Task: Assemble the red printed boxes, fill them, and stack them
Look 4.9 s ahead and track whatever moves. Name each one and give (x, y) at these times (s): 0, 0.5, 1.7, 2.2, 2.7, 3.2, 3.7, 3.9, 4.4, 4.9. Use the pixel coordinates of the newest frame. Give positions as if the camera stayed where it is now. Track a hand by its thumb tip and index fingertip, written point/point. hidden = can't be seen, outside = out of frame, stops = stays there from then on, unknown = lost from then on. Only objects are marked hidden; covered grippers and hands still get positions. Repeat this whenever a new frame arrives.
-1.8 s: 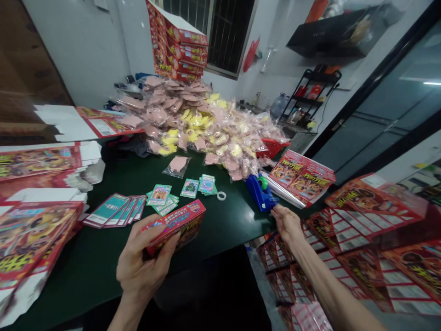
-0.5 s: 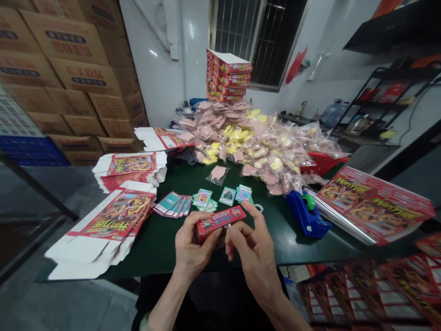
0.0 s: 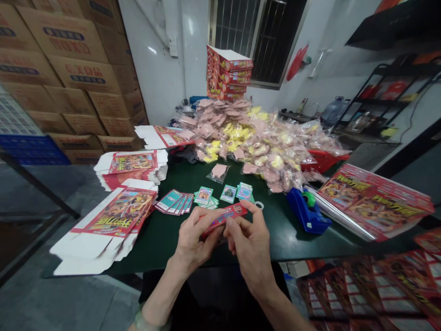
red printed box: (224, 221) (226, 217) (369, 190) (380, 198) hidden hidden hidden hidden hidden hidden
red printed box: (118, 215) (118, 215) (118, 215) (118, 215) (118, 215) (124, 220) (162, 226) (201, 236) (209, 219) (213, 221)
left hand: (220, 227)/(223, 212) (225, 218)/(228, 208) (211, 234)/(208, 224) unknown
right hand: (229, 215)/(238, 204) (222, 230)/(228, 219) (374, 179)/(378, 170) (354, 184)/(363, 175) (274, 174)/(275, 168) (118, 197)/(124, 189) (142, 204)/(145, 210) (178, 212)/(183, 218) (228, 205)/(235, 196) (232, 214)/(229, 202)

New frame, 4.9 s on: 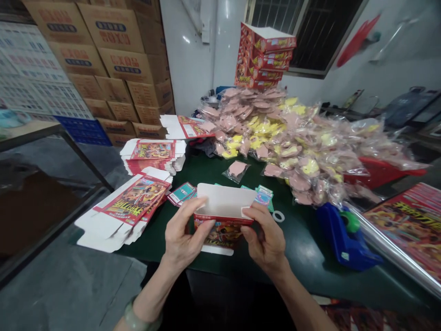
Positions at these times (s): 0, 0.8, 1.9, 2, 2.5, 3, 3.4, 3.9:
red printed box: (222, 225) (230, 228) (229, 231) (229, 231) (226, 227) (226, 225) (226, 224) (230, 228)
left hand: (209, 222)/(203, 201) (208, 217)/(215, 215) (224, 235)/(229, 220) (226, 232)/(228, 220) (222, 226)/(213, 208) stops
right hand: (245, 227)/(242, 213) (257, 223)/(249, 215) (255, 231)/(249, 218) (251, 232)/(248, 218) (396, 246)/(389, 247) (365, 238)/(371, 244) (371, 251)/(376, 263) unknown

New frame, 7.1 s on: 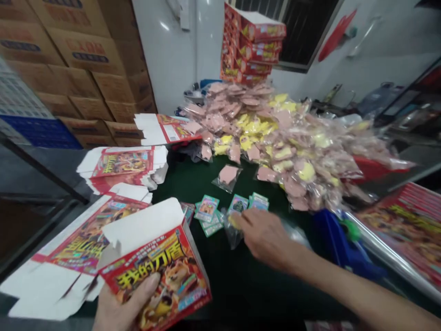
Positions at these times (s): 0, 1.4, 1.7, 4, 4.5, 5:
red printed box: (157, 273) outside outside outside outside (202, 294)
yellow toy in clear bag: (236, 225) outside (234, 283) outside outside hidden
picture trading card: (207, 208) (207, 208) hidden (205, 212) (228, 192) (250, 324)
left hand: (164, 271)/(144, 242) outside outside/(227, 326) outside outside (198, 309)/(188, 284)
right hand: (248, 228)/(233, 215) outside/(277, 310) outside/(333, 290) (201, 216)/(206, 215) (237, 191)/(236, 178) (273, 314)/outside

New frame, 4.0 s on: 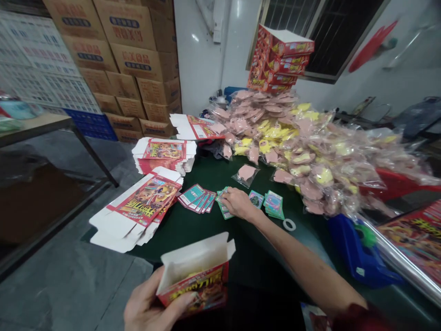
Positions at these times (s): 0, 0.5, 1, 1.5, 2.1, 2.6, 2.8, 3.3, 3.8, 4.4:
red printed box: (196, 280) (203, 269) (228, 243) (228, 243) (224, 245) (229, 244) (235, 243) (232, 247) (233, 248) (228, 250)
picture trading card: (225, 198) (249, 180) (273, 235) (235, 233) hidden hidden hidden hidden hidden hidden
left hand: (191, 292)/(178, 271) (192, 283)/(179, 262) (226, 251)/(217, 236) (225, 257)/(217, 241) (218, 253)/(203, 223) (206, 246)/(209, 231) (209, 238)/(212, 223) (204, 230)/(201, 213) (206, 243)/(210, 240) (212, 236)/(215, 237)
right hand: (222, 200)/(226, 201) (258, 180)/(257, 169) (286, 238)/(288, 236) (276, 235)/(256, 238) (238, 239)/(233, 228) (257, 235)/(265, 219) (254, 239)/(263, 221) (261, 241)/(269, 225) (258, 261)/(258, 245) (254, 250)/(240, 237)

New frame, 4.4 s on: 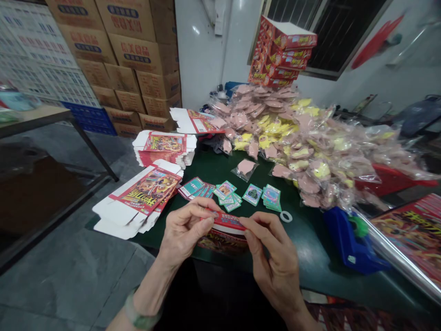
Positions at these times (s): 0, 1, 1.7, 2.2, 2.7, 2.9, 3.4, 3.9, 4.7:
red printed box: (226, 234) (244, 226) (243, 223) (243, 222) (241, 224) (252, 226) (247, 226) (246, 228) (249, 231)
left hand: (211, 221)/(213, 222) (237, 230)/(235, 222) (238, 224)/(235, 217) (238, 222)/(234, 214) (237, 223)/(233, 215) (240, 226)/(238, 218) (245, 233)/(241, 226) (244, 236)/(239, 223) (245, 238)/(253, 227)
right hand: (251, 235)/(238, 222) (285, 234)/(291, 221) (369, 242)/(375, 250) (383, 244)/(380, 252) (371, 259)/(370, 261) (365, 272)/(362, 278) (283, 248)/(313, 220) (263, 232)/(276, 222) (259, 231)/(272, 229)

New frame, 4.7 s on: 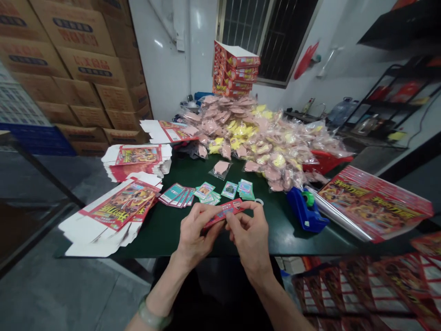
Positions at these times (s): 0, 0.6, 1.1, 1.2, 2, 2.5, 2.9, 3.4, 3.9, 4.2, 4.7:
red printed box: (386, 213) (386, 213) (386, 213) (386, 213) (386, 213) (386, 213) (386, 213) (377, 211) (380, 209) (381, 209) (370, 208)
red printed box: (223, 215) (220, 212) (352, 202) (399, 199) (341, 191) (335, 189) stops
left hand: (220, 221)/(224, 210) (222, 209)/(224, 199) unknown
right hand: (228, 212)/(240, 209) (259, 227)/(257, 216) (372, 228)/(388, 222) (376, 235)/(402, 234) (367, 220)/(360, 211) (356, 208)/(350, 199) (354, 209)/(349, 207) (388, 204)/(395, 197) (397, 201)/(398, 193) (394, 197)/(396, 190) (378, 203)/(395, 187)

